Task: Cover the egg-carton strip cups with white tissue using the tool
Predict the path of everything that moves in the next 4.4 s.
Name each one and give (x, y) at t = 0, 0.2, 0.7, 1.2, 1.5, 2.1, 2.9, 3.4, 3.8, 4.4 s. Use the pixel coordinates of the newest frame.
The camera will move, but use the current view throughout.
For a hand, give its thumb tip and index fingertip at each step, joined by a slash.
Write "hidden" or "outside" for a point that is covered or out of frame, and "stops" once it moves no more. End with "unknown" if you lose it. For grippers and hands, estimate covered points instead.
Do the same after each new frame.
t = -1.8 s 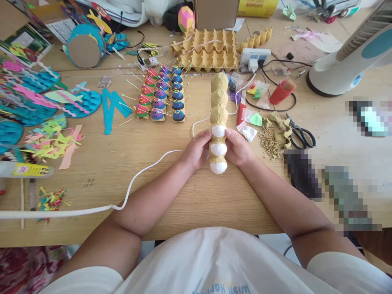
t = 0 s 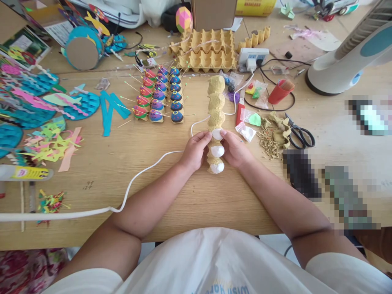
thin teal sculpting tool: hidden hidden hidden (238, 140) (239, 136) (231, 140) (231, 131) (230, 131) (230, 131) hidden
left hand: (216, 128)/(214, 134) (215, 127)/(214, 133) (213, 128)/(213, 133) (210, 122)/(213, 131) (206, 124)/(211, 131) (205, 122)/(211, 131) (208, 125)/(214, 130) (211, 127)/(215, 133) (215, 126)/(215, 135) (211, 125)/(210, 133)
right hand: (219, 128)/(217, 135) (223, 125)/(217, 134) (222, 126)/(217, 135) (218, 128)/(219, 138) (222, 126)/(225, 135) (217, 137)/(224, 135) (215, 133)/(216, 124) (214, 135)/(215, 128) (213, 138)/(218, 131) (223, 125)/(217, 135)

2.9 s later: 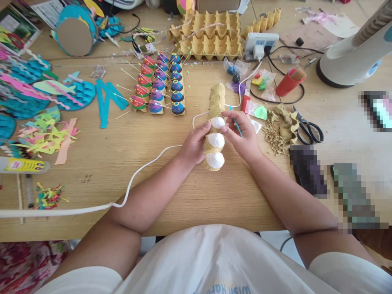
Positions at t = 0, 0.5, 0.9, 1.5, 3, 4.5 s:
egg-carton strip with three white-capped cups: (216, 123) (218, 124) (218, 124) (218, 111) (217, 115) (217, 116)
right hand: (219, 126)/(220, 116) (218, 128)/(219, 121) (216, 131)/(222, 124) (228, 117)/(220, 129) (223, 125)/(225, 133) (222, 126)/(220, 131)

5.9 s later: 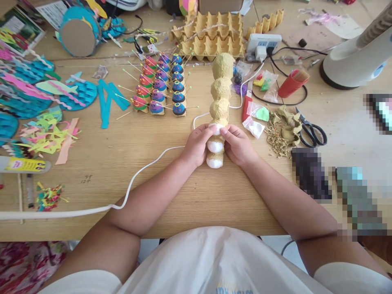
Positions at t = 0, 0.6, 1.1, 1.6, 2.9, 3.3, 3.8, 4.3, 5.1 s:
egg-carton strip with three white-capped cups: (219, 115) (219, 115) (219, 114) (218, 115) (217, 119) (212, 117) (212, 120) stops
thin teal sculpting tool: hidden hidden hidden hidden hidden (231, 120) (227, 132) (231, 127) (234, 128)
left hand: (219, 121)/(216, 129) (222, 122)/(218, 129) (217, 122)/(216, 129) (213, 118)/(217, 125) (219, 119)/(213, 131) (206, 109)/(215, 120) (205, 111)/(214, 125) (206, 111)/(215, 124) (206, 113)/(216, 122)
right hand: (221, 127)/(223, 134) (222, 126)/(223, 133) (221, 128)/(222, 133) (218, 129)/(221, 136) (219, 126)/(220, 131) (231, 115)/(231, 120) (232, 126)/(232, 131) (228, 123)/(231, 127) (222, 129)/(227, 131)

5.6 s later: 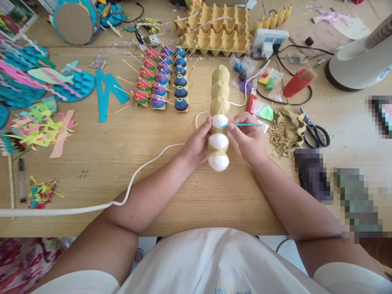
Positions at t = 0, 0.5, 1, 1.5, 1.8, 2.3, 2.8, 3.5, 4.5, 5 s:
thin teal sculpting tool: (239, 125) (241, 126) (242, 128) (243, 128) (243, 128) (243, 128) (240, 130) (242, 128) (246, 128) (246, 129)
left hand: (212, 110)/(221, 119) (212, 112)/(223, 120) (213, 113)/(223, 122) (217, 112)/(223, 123) (218, 113)/(223, 123) (215, 113)/(221, 122) (213, 113)/(220, 122) (214, 115)/(222, 124) (220, 115)/(224, 125) (219, 116)/(224, 126)

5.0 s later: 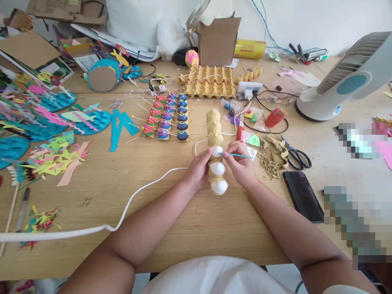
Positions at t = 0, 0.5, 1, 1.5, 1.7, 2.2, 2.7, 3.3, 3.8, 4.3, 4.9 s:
right hand: (222, 151)/(227, 156) (223, 151)/(227, 156) (223, 151)/(228, 156) (224, 151)/(229, 156) (223, 152)/(228, 156) (223, 152)/(228, 157) (220, 153)/(226, 158) (219, 153)/(225, 158) (225, 149)/(227, 153) (217, 155)/(220, 148) (217, 155)/(217, 150)

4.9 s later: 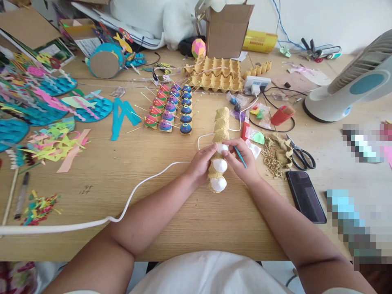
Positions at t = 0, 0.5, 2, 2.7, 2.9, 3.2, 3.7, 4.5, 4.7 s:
egg-carton strip with three white-capped cups: (220, 147) (221, 146) (221, 144) (227, 142) (229, 140) stops
thin teal sculpting tool: (239, 155) (248, 155) hidden hidden hidden hidden hidden hidden hidden
left hand: (221, 139)/(225, 147) (218, 138)/(222, 148) (223, 142)/(220, 148) (214, 134)/(216, 148) (217, 139)/(207, 158) (216, 137)/(205, 158) (201, 135)/(211, 131) (215, 138)/(203, 158) (219, 144)/(205, 162)
right hand: (222, 151)/(221, 146) (238, 139)/(230, 146) (227, 144)/(227, 149) (231, 139)/(230, 146) (235, 138)/(232, 145) stops

